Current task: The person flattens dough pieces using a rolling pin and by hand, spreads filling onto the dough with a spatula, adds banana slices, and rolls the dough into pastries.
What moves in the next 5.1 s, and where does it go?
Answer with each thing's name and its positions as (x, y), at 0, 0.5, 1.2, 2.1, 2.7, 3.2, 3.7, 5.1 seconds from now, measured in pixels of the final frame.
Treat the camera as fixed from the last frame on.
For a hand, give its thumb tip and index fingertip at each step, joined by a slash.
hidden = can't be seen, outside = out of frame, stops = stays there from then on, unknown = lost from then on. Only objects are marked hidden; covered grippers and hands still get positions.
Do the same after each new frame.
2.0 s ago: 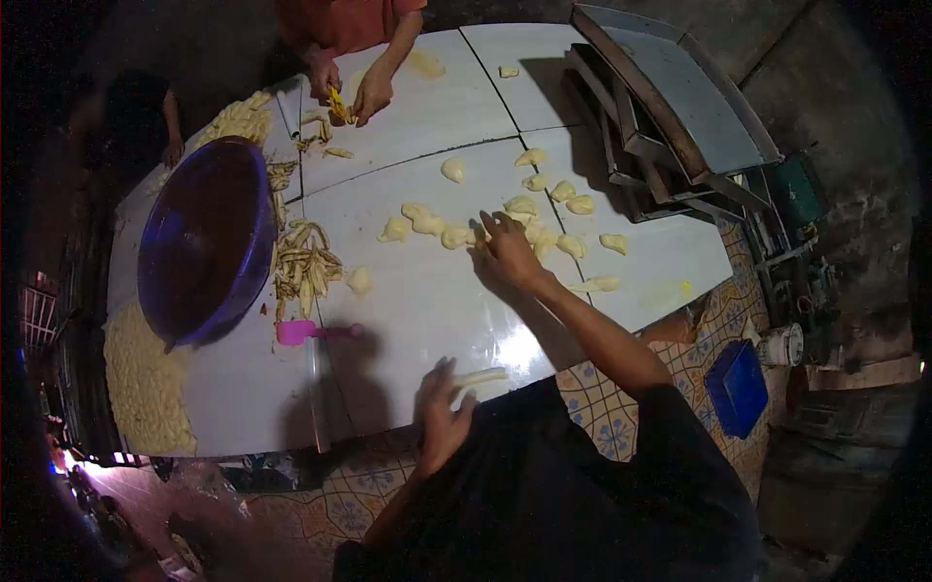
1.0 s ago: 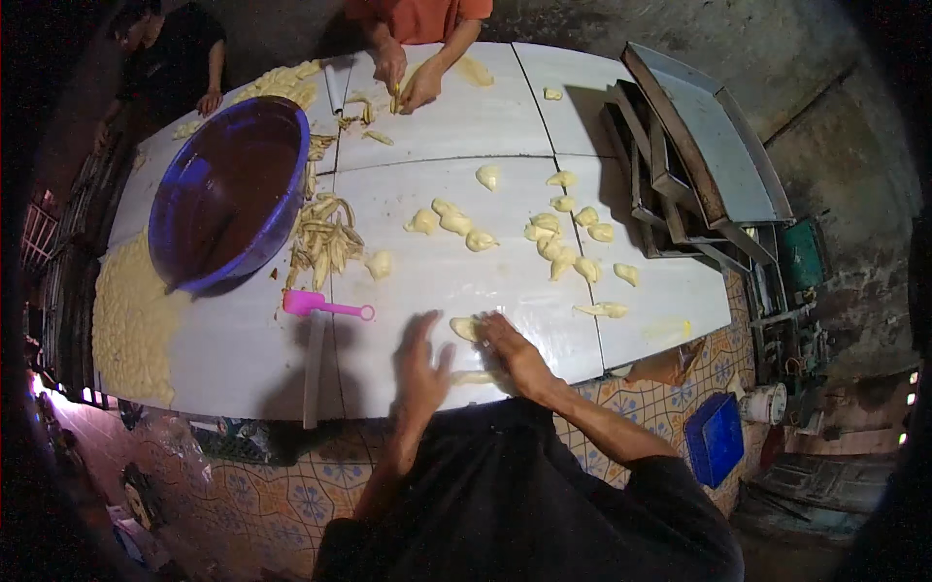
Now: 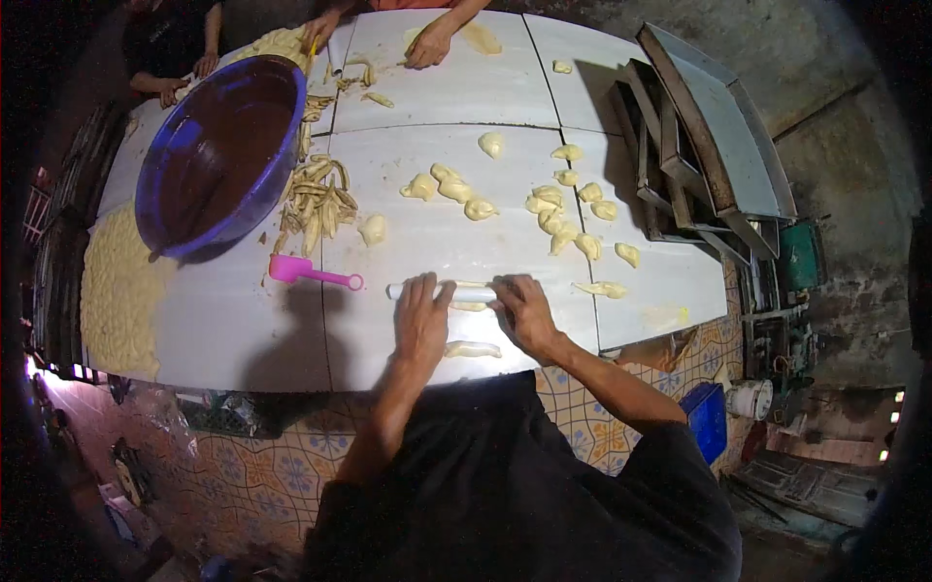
white rolling pin: (451, 294) (461, 259) (323, 336) (282, 352) (308, 358) (295, 347) (293, 349) (292, 325)
pink spatula: (303, 271) (303, 271) (304, 258) (242, 203) (265, 173) (480, 302) (398, 292) (308, 272)
left hand: (440, 309)/(447, 288) (457, 225)/(437, 191) (362, 365)/(334, 339) (315, 376)/(294, 365) (339, 371)/(311, 353) (315, 359)/(291, 340) (311, 347)/(283, 328) (460, 327)/(460, 316)
right hand: (496, 307)/(493, 287) (503, 253)/(499, 232) (323, 264)/(316, 245) (253, 199)/(250, 205) (266, 170)/(265, 181) (495, 321)/(479, 293) (400, 295)/(396, 289) (486, 333)/(480, 323)

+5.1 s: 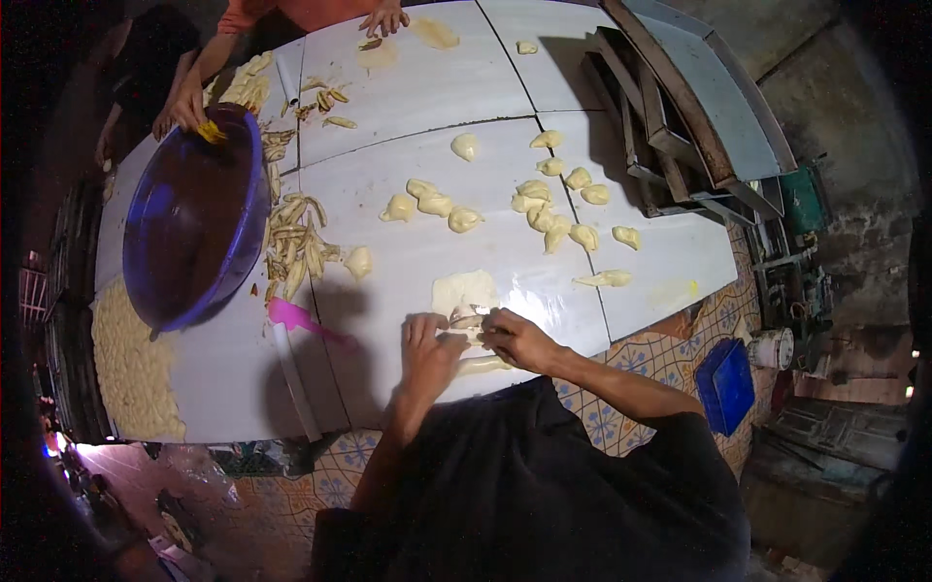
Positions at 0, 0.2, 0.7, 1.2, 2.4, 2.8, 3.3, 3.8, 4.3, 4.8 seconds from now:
rolled dough pastry: (484, 365) (484, 365) (484, 365) (484, 365) (521, 370) (719, 109) (725, 141) stops
pale dough piece: (465, 307) (461, 306) (464, 298) (458, 282) (525, 359) (727, 109) (730, 137) stops
pale dough piece: (606, 279) (606, 279) (606, 279) (606, 279) (606, 279) (606, 279) (603, 274) (501, 328) (477, 353) (468, 322)
left hand: (463, 343)/(461, 333) (447, 314)/(448, 308) (456, 320)/(443, 303) (437, 274)/(416, 232) (422, 346)/(407, 300) (494, 292)/(482, 266) (428, 335)/(429, 324) (502, 330)/(493, 312) (493, 357)/(465, 316) (316, 378)/(282, 375)
right hand: (490, 344)/(483, 336) (486, 307)/(479, 296) (485, 306)/(484, 283) (479, 256)/(477, 230) (515, 334)/(494, 350) (723, 107)/(721, 96) (612, 283)/(614, 264) (509, 329)/(496, 317) (485, 361)/(469, 329) (502, 336)/(488, 307)

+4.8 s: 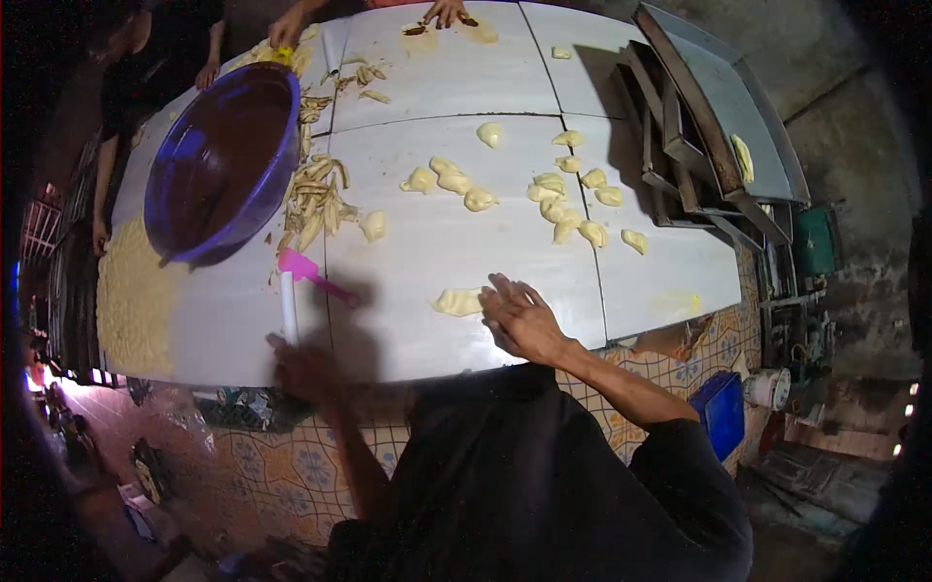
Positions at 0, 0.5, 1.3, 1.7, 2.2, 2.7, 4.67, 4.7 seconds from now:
white rolling pin: (290, 326) (441, 323) (432, 263) (310, 385) (289, 369) (288, 371) (282, 356) (282, 356)
pink spatula: (309, 272) (309, 272) (309, 272) (299, 277) (315, 293) (255, 209) (316, 292) (316, 292)
left hand: (307, 342)/(274, 335) (423, 329)/(425, 309) (467, 274)/(467, 258) (351, 382)/(323, 352) (331, 366)/(301, 352) (339, 382)/(310, 369) (350, 345)/(335, 329) (355, 346)/(343, 329)
right hand: (495, 320)/(484, 290) (498, 316)/(490, 295) (473, 193)/(472, 174) (308, 285)/(297, 260) (325, 287)/(318, 279) (266, 205)/(261, 202) (354, 194)/(355, 188) (360, 203)/(359, 199)

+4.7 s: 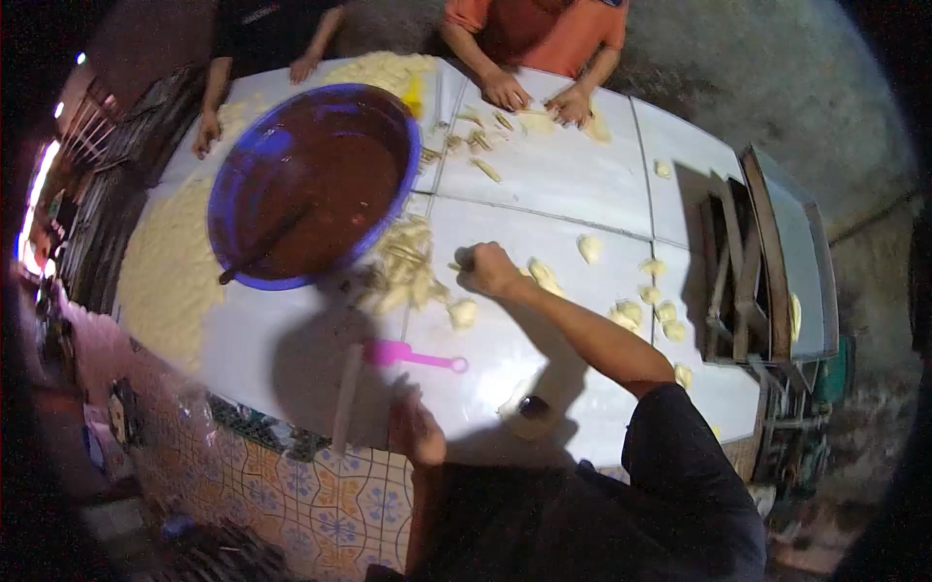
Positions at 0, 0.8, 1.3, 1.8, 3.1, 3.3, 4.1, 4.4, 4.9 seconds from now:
pale dough piece: (532, 413) (532, 413) (538, 397) (542, 394) (537, 446) stops
pale dough piece: (570, 312) (570, 312) (570, 312) (570, 312) (570, 312) (570, 312) (570, 312) (569, 303) (544, 396)
banana slice: (459, 266) (526, 403) hidden hidden hidden hidden hidden hidden hidden
left hand: (420, 405)/(415, 388) (516, 403)/(523, 394) (511, 390)/(517, 389) (508, 407)/(509, 383) (484, 433)/(480, 411) (459, 430)/(451, 408) (462, 415)/(459, 403) (478, 390)/(482, 381) (529, 382)/(524, 374)
right hand: (464, 269)/(464, 265) (535, 414)/(532, 400) (547, 406)/(546, 395) (545, 416)/(559, 392) (686, 432)/(704, 427) (665, 442)/(671, 427) (498, 421)/(489, 397) (563, 308)/(571, 292) (544, 403)/(541, 379)

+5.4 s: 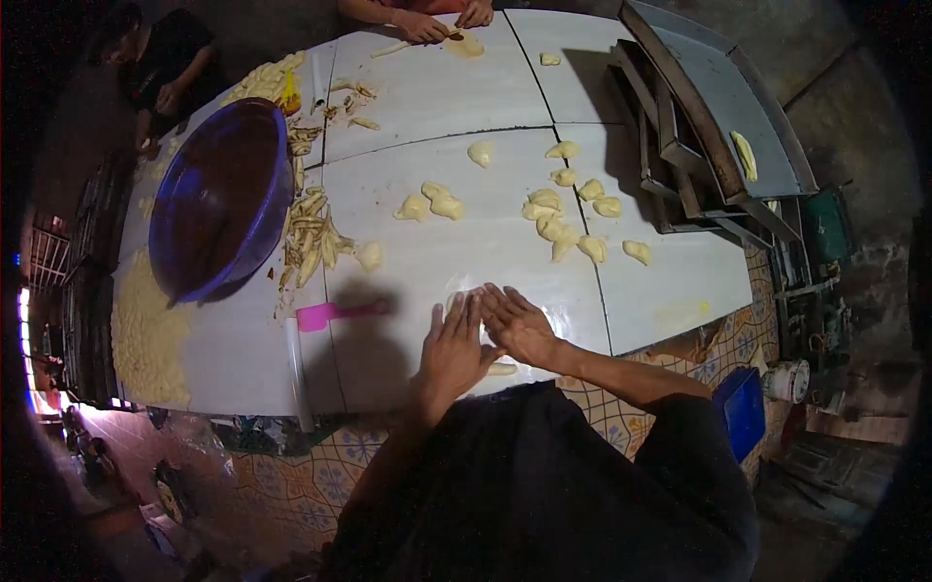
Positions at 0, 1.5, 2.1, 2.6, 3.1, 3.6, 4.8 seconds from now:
white rolling pin: (297, 375) (459, 261) (338, 403) (319, 400) (315, 402) (322, 380) (309, 363)
pink spatula: (329, 313) (329, 313) (327, 312) (257, 279) (252, 239) (472, 300) (354, 320)
pale dough piece: (482, 329) (471, 300) stops
left hand: (501, 345)/(477, 296) (434, 204)/(403, 176) (349, 381)/(326, 367) (341, 389)/(316, 378) (332, 393)/(313, 383) (330, 363)/(309, 343) (353, 368)/(350, 357)
right hand: (492, 326)/(481, 295) (489, 232)/(488, 215) (347, 303)/(348, 288) (281, 273)/(257, 277) (257, 233)/(258, 232) (501, 305)/(467, 301) (337, 228)/(343, 215)

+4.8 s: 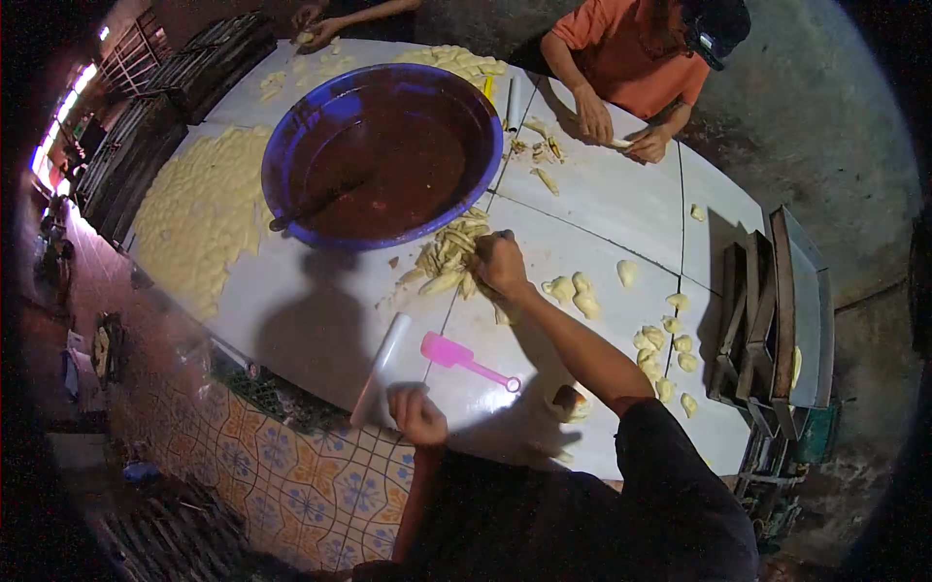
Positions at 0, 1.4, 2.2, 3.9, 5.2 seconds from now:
pale dough piece: (549, 451) (549, 451) (549, 451) (605, 450) (811, 383)
pale dough piece: (569, 403) (571, 391) (567, 381) (618, 446) (816, 383)
pale dough piece: (689, 404) (689, 404) (689, 404) (689, 404) (586, 406)
banana slice: (475, 259) (553, 405) hidden hidden hidden
left hand: (421, 393)/(426, 383) (547, 407)/(553, 400) (540, 391)/(538, 373) (549, 391)/(556, 367) (569, 409)/(576, 393)
right hand: (468, 256)/(477, 246) (567, 410)/(566, 400) (566, 395)/(577, 373) (618, 423)/(595, 416) (607, 415)/(611, 393)

